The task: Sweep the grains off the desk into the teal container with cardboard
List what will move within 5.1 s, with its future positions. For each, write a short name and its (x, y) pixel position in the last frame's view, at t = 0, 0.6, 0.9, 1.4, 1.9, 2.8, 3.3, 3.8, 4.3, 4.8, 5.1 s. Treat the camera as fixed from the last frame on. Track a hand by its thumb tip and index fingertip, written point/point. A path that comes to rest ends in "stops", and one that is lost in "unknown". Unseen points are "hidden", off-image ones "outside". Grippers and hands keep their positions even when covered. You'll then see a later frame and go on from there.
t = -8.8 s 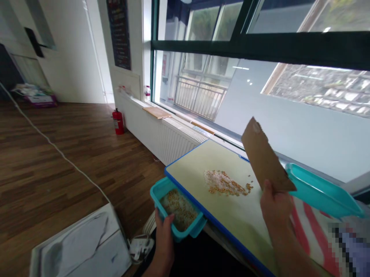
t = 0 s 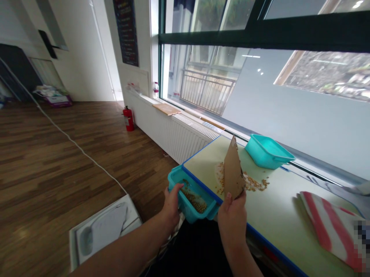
teal container with clip handles: (193, 195) (191, 193) (189, 191) (186, 189) (185, 186) hidden hidden (187, 188) (188, 190) (191, 195) (192, 194)
brown cardboard piece: (233, 170) (229, 170) (226, 171) (217, 169) (215, 168) hidden hidden hidden (215, 161) (213, 169) (218, 151)
left hand: (182, 184)/(176, 183) (182, 183)/(175, 182) (179, 177)/(173, 177) (180, 176)/(172, 176) (178, 173)/(171, 173) unknown
right hand: (230, 193)/(238, 183) (222, 192)/(231, 183) (217, 191)/(225, 181) (208, 190)/(213, 180) (204, 188)/(208, 182) unknown

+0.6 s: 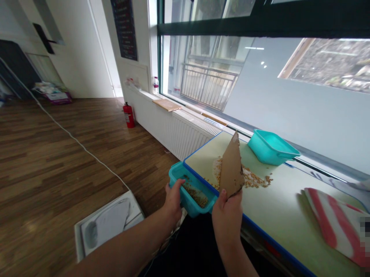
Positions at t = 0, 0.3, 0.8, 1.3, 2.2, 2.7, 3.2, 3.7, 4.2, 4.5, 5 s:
teal container with clip handles: (193, 190) (191, 187) (188, 185) (187, 183) hidden hidden (189, 184) (190, 187) (193, 191) stops
brown cardboard piece: (232, 167) (229, 167) (220, 165) (218, 165) hidden hidden hidden (217, 157) (215, 165) (220, 148) (227, 156)
left hand: (183, 179)/(176, 179) (180, 174)/(174, 174) (182, 173)/(173, 173) (180, 170)/(172, 170) unknown
right hand: (225, 189)/(234, 179) (220, 188)/(228, 177) (210, 187)/(215, 176) (206, 185)/(210, 179) unknown

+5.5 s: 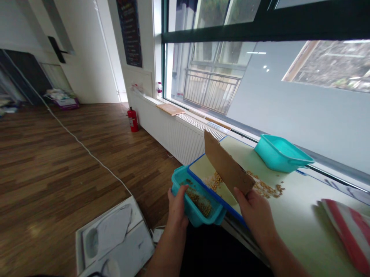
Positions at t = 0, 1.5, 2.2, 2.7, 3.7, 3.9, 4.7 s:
brown cardboard piece: (226, 165) (202, 160) (211, 174) (241, 166) (231, 173) (226, 171) (216, 173)
right hand: (236, 187)/(235, 195) (222, 171)/(218, 169) (228, 176)/(225, 173) (250, 190)/(251, 197) (240, 200)/(238, 209) (235, 198)/(231, 203) (220, 201)/(217, 202)

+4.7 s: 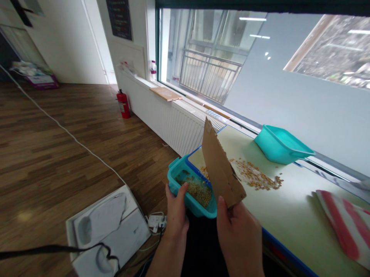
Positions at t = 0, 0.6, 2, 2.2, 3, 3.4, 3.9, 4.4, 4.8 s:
brown cardboard piece: (219, 165) (230, 153) (230, 130) (234, 129) (229, 134) (227, 138) (222, 146) (218, 162) (218, 166)
right hand: (224, 197)/(219, 196) (236, 181)/(233, 190) (252, 137)/(254, 132) (255, 137)/(255, 130) unknown

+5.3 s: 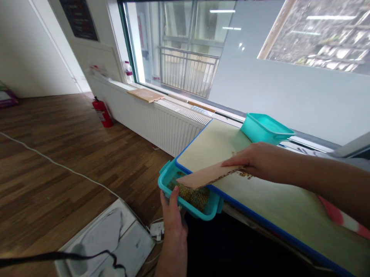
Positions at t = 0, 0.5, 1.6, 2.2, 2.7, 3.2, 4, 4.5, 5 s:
brown cardboard piece: (208, 175) (207, 175) (252, 156) (250, 159) (245, 159) (210, 127) (210, 156) (213, 172) (212, 179)
left hand: (176, 186)/(169, 182) (177, 186)/(170, 183) (178, 187)/(171, 183) (178, 186)/(172, 183) (178, 187)/(170, 183) (177, 186)/(168, 183) (178, 188)/(170, 185) (177, 191)/(168, 187) (178, 195)/(168, 190)
right hand: (237, 167)/(223, 173) (235, 162)/(222, 168) (244, 149)/(233, 145) (242, 145)/(242, 143) (237, 147)/(237, 145) (227, 127)/(220, 128) (237, 154)/(216, 153) (249, 166)/(221, 166) (249, 168)/(222, 171)

